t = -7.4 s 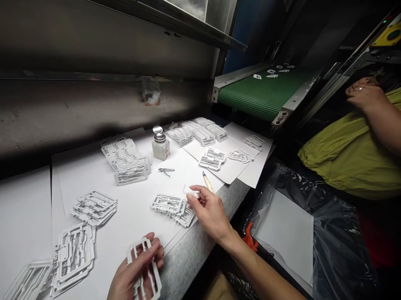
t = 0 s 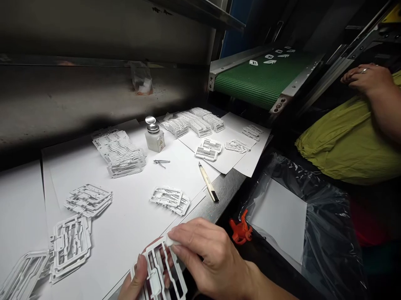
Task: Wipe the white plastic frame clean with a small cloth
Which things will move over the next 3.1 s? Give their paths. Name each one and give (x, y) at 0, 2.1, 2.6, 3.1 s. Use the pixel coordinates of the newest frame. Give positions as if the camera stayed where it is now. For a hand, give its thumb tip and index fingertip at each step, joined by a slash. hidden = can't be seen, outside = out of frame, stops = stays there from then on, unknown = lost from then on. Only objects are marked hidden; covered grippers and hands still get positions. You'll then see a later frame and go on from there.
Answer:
right hand: (180, 245)/(165, 238) (188, 259)/(186, 266) (184, 266)/(180, 272) (183, 266)/(180, 274)

